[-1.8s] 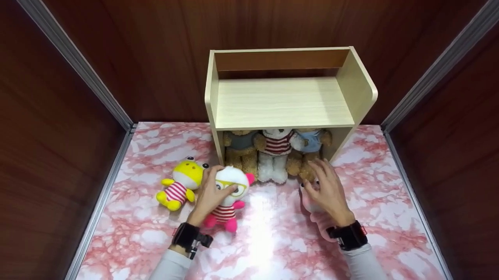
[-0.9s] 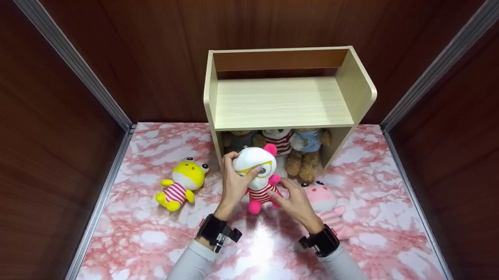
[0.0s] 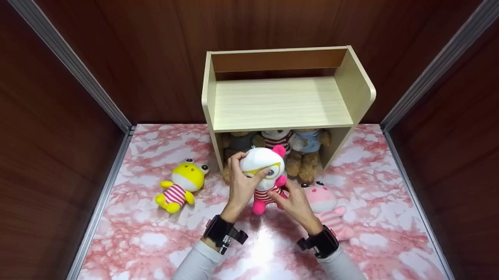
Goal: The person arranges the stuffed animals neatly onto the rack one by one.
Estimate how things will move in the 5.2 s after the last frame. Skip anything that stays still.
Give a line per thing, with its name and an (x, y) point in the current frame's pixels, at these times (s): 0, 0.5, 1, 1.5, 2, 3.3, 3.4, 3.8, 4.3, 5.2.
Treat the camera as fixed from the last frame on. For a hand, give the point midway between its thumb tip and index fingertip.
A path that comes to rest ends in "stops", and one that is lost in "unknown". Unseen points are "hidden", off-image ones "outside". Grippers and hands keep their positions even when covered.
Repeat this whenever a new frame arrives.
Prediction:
white and pink plush panda with glasses: (266, 177) (270, 176) (287, 165) (306, 151) (326, 127) (328, 72) stops
left hand: (262, 160) (267, 159) (250, 158) (244, 160) (236, 163) (224, 168) (224, 168) (220, 169) (216, 169) (199, 165)
right hand: (275, 185) (280, 184) (297, 176) (314, 164) (330, 139) (336, 84) (336, 83) (336, 80) (341, 82) (357, 122)

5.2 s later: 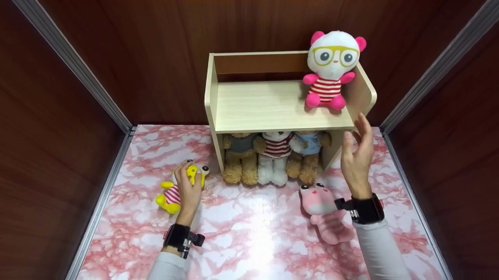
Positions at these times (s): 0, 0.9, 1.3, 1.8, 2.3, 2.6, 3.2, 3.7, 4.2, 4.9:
yellow plush frog: (182, 186) (184, 185) (184, 185) (186, 184) (202, 173) (216, 176) (250, 173) (263, 170) (271, 165) (292, 117)
left hand: (200, 165) (183, 165) (186, 173) (184, 168) (200, 165) (211, 169) (245, 164) (258, 163) (247, 160) (213, 172)
right hand: (357, 122) (369, 151) (368, 155) (365, 157) (353, 158) (337, 163) (288, 172) (277, 174) (285, 166) (309, 119)

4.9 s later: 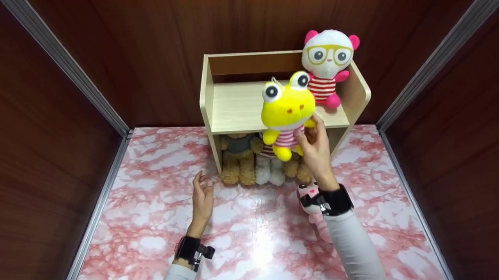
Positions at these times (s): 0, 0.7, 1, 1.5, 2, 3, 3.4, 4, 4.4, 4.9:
yellow plush frog: (288, 117) (282, 78) (281, 76) (281, 72) stops
pink plush frog: (315, 212) (315, 212) (315, 212) (315, 212) (315, 212) (315, 212) (315, 212) (318, 208) (313, 209) (286, 187)
left hand: (210, 173) (208, 176) (209, 176) (208, 177) (206, 177) (214, 177) (214, 178) (219, 182) (244, 185) (281, 192)
right hand: (304, 118) (297, 85) (296, 81) (296, 78) (297, 77) (330, 148) (331, 176) (319, 190) (317, 186) (299, 171)

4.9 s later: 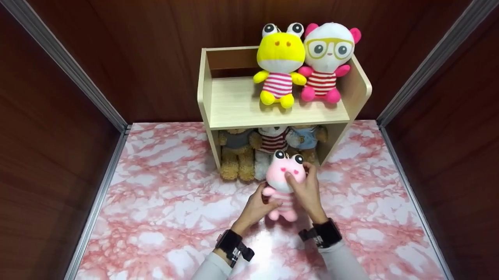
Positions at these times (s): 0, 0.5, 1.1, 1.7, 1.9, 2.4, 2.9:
pink plush frog: (284, 184) (267, 176) (251, 146) (238, 97) (236, 86) (233, 74) (230, 66)
left hand: (280, 188) (267, 185) (251, 156) (236, 108) (233, 98) (228, 86) (227, 79)
right hand: (298, 166) (289, 167) (293, 175) stops

